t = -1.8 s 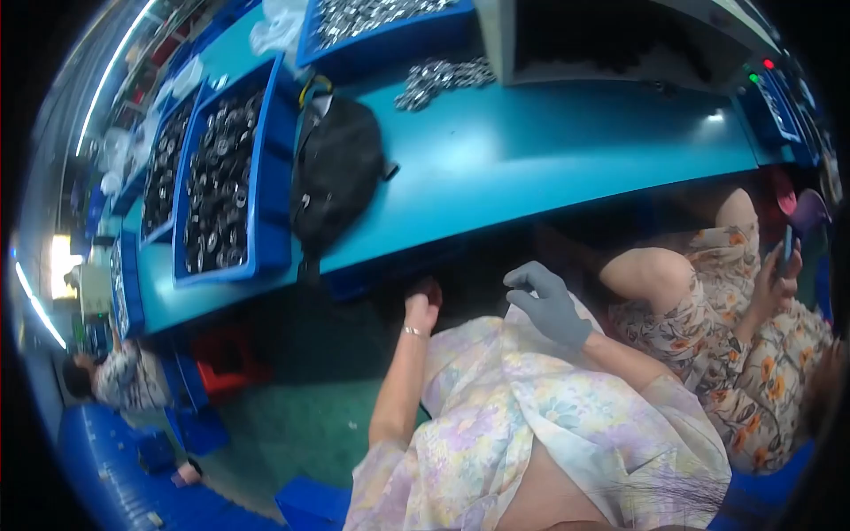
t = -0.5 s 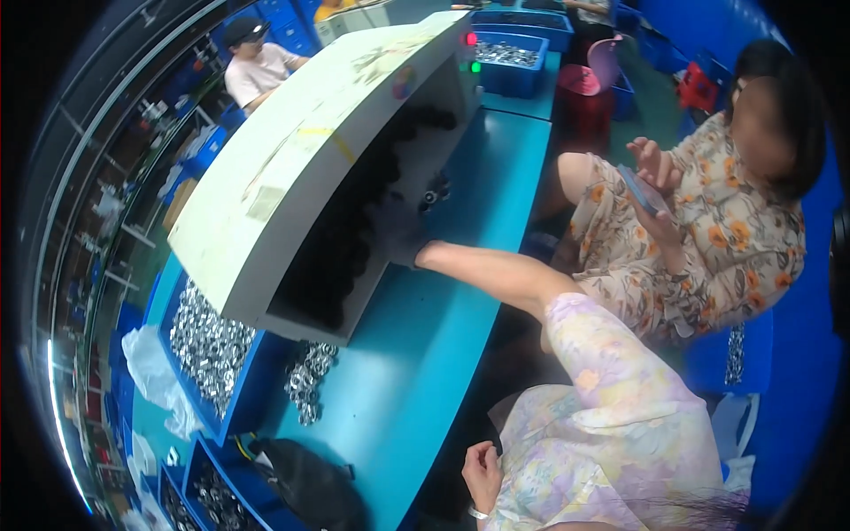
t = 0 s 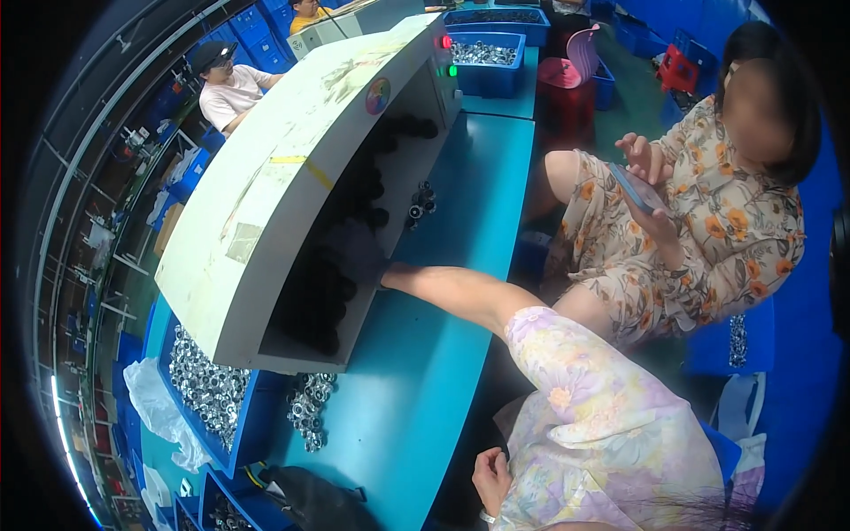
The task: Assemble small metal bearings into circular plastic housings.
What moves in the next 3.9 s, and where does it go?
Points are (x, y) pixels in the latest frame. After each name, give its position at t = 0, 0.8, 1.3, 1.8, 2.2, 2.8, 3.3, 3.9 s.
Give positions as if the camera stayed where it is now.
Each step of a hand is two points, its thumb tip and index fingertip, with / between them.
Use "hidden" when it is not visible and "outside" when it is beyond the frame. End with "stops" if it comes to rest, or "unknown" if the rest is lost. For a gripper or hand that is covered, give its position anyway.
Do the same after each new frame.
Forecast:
black ring-shaped wheel housing: hidden (373, 258) (435, 446) (465, 477) (464, 483) (478, 496) (475, 504) (428, 510)
left hand: (502, 456)/(500, 452) (501, 454)/(502, 450) (426, 460)/(439, 457) (451, 493)/(466, 483) (470, 501)/(468, 498) (474, 509)/(459, 495) (470, 512)/(469, 503) (424, 523)/(428, 504)
right hand: (331, 254)/(325, 244) (363, 266)/(356, 257) (437, 439)/(419, 432) (479, 487)/(449, 477) (479, 494)/(449, 482) (475, 474)/(475, 506) (496, 505)/(462, 496) (431, 482)/(405, 477)

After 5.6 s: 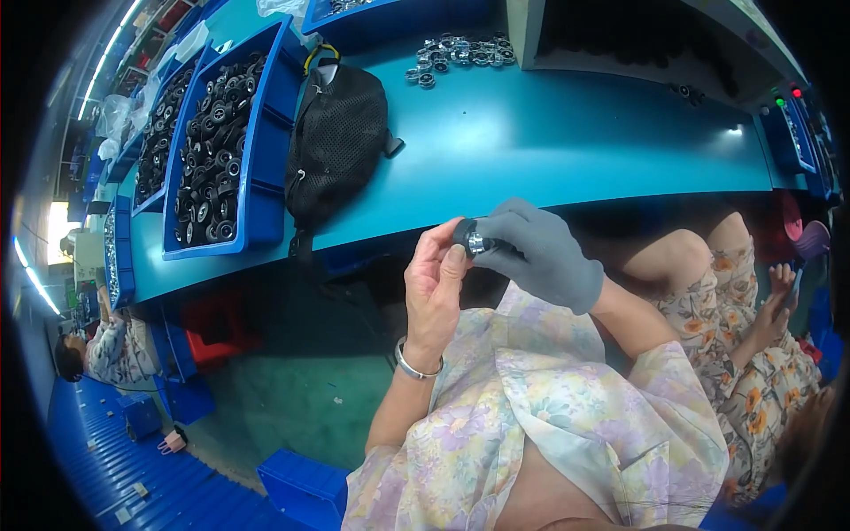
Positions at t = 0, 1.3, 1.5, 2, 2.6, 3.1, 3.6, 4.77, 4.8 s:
black ring-shaped wheel housing: (466, 235) (468, 241) (464, 243) (475, 276) (456, 275) (470, 278) (473, 295) (477, 305) (477, 307)
silver metal bearing hub: (478, 243) (478, 245) (474, 246) (475, 281) hidden hidden (471, 303) (473, 312) (472, 313)
left hand: (464, 246)/(468, 221) (484, 258)/(460, 226) (474, 258)/(453, 228) (468, 288)/(461, 261) (453, 276)/(449, 268) (460, 283)/(457, 275) (463, 302)/(459, 292) (466, 312)/(464, 298) (467, 313)/(465, 301)
right hand: (486, 259)/(487, 235) (483, 244)/(493, 241) (478, 254)/(483, 238) (479, 281)/(476, 264) (458, 268)/(465, 275) (470, 281)/(469, 271) (473, 299)/(471, 285) (478, 310)/(473, 292) (479, 312)/(473, 294)

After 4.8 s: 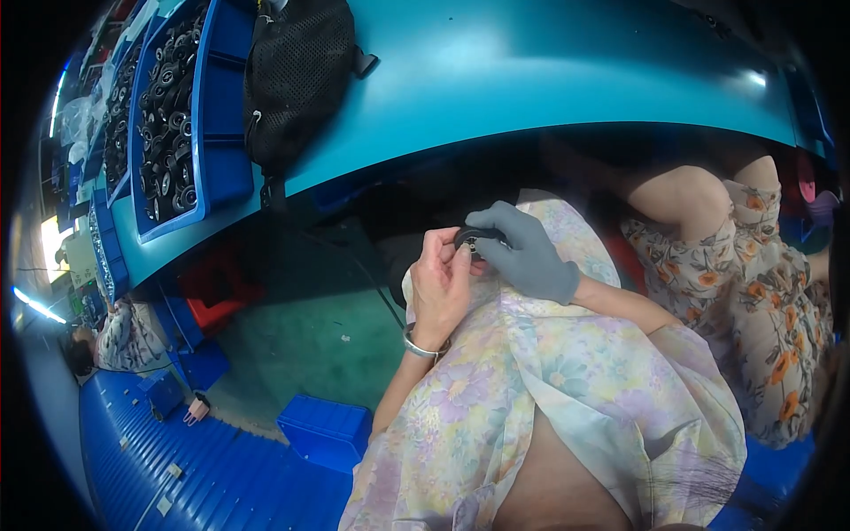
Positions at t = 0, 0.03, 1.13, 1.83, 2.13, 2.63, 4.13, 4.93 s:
black ring-shaped wheel housing: (479, 239) (479, 240) (471, 243) (475, 254) (473, 250) (469, 253) (470, 265) (451, 282)
silver metal bearing hub: (474, 247) (474, 248) (471, 243) (474, 254) (472, 250) hidden (470, 265) (451, 282)
left hand: (467, 247)/(464, 231) (467, 248)/(464, 233) (459, 246)/(465, 241) (464, 251)/(471, 247) (458, 252)/(471, 245) (485, 265)/(458, 248) (493, 292)/(449, 243) (417, 298)/(468, 260)
right hand: (481, 245)/(473, 224) (481, 246)/(474, 226) (479, 264)/(468, 230) (485, 269)/(466, 238) (480, 274)/(463, 235) (480, 269)/(462, 236) (485, 289)/(446, 258) (460, 308)/(434, 269)

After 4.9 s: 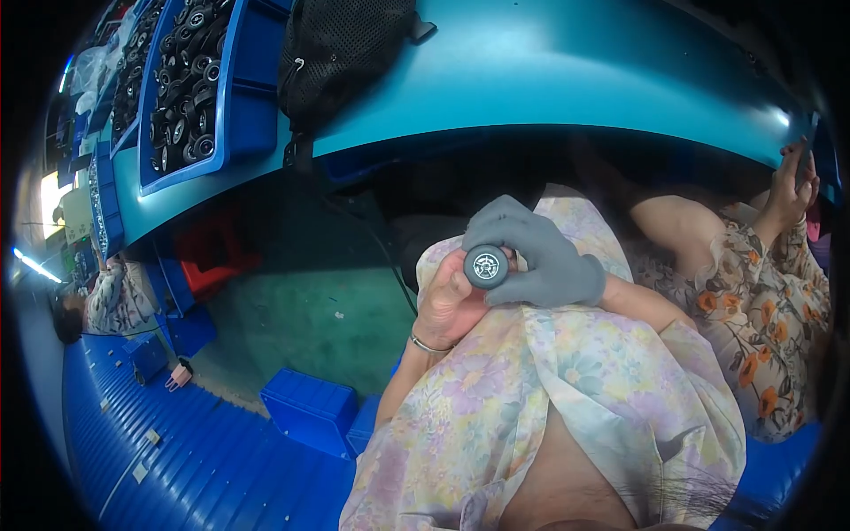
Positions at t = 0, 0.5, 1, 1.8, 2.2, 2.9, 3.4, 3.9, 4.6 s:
black ring-shaped wheel housing: (486, 267) (474, 228) hidden hidden hidden hidden hidden hidden hidden
silver metal bearing hub: (486, 267) (475, 228) hidden hidden hidden hidden hidden hidden hidden
silver metal bearing hub: hidden hidden hidden outside (541, 115) (504, 114) (530, 122) (544, 149) (523, 200)
black ring-shaped wheel housing: hidden hidden hidden hidden hidden hidden (699, 21) (602, 97) (559, 169)
left hand: (454, 279)/(502, 246) (460, 226)/(476, 223) (428, 153)/(436, 153) (494, 218)/(495, 204) (539, 137)/(535, 98) (520, 122)/(515, 101) (534, 133)/(534, 105) (549, 160)/(542, 127) (528, 206)/(524, 179)
right hand: (491, 294)/(472, 251) (495, 243)/(487, 198) (531, 213)/(530, 186) outside (558, 102)/(544, 127) (688, 4)/outside (696, 22)/(698, 12) (630, 90)/(610, 97) (588, 157)/(560, 167)

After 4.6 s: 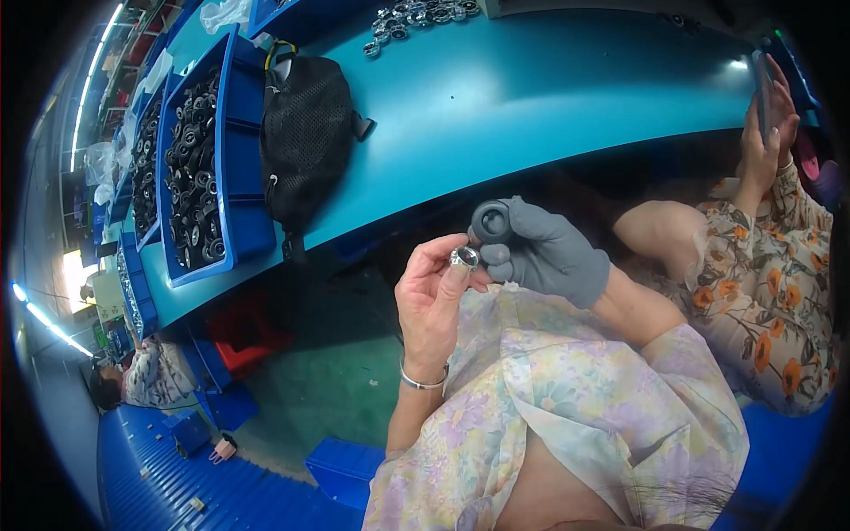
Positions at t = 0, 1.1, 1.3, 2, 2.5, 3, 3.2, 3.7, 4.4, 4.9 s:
silver metal bearing hub: (464, 259) (444, 280) (453, 300) (442, 295) (433, 292) (434, 280) (435, 278) (449, 275) (462, 279) (455, 292)
black ring-shaped wheel housing: (491, 222) (458, 260) (459, 265) (466, 266) (470, 252) (468, 260) (460, 257) (453, 268) (457, 272) (450, 283)
left hand: (465, 263)/(464, 239) (444, 281)/(450, 261) (442, 284)/(450, 268) (450, 282)/(454, 268) (431, 292)/(435, 273) (434, 290)/(428, 254) (443, 292)/(418, 256) (456, 290)/(437, 270) (460, 296)/(432, 266) (457, 301)/(424, 272)
right hand: (516, 202)/(492, 220) (461, 276)/(447, 233) (463, 288)/(446, 247) (472, 292)/(452, 257) (485, 262)/(456, 233) (486, 264)/(455, 240) (475, 266)/(448, 236) (465, 282)/(439, 249) (463, 295)/(435, 254) (458, 307)/(430, 260)

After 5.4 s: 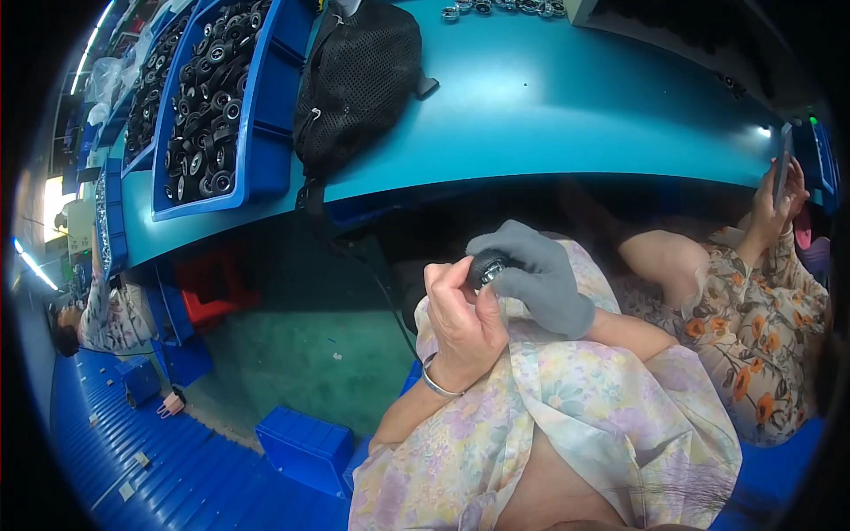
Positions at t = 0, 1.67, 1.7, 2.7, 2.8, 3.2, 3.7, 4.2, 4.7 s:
black ring-shaped wheel housing: (489, 268) (484, 244) (484, 243) (495, 286) (495, 287) (500, 267) (503, 275) (506, 265) (497, 258)
left hand: (496, 280)/(468, 257) (474, 251)/(466, 236) (475, 252)/(467, 236) (479, 285)/(474, 290) (485, 288)/(473, 288) (504, 286)/(480, 263) (500, 282)/(489, 257) (498, 279)/(488, 255) (498, 271)/(488, 257)
right hand: (491, 285)/(476, 254) (480, 248)/(476, 231) (481, 250)/(478, 230) (497, 297)/(494, 275) (498, 297)/(493, 275) (506, 284)/(501, 248) (514, 282)/(500, 257) (513, 274)/(506, 249) (502, 254)/(494, 252)

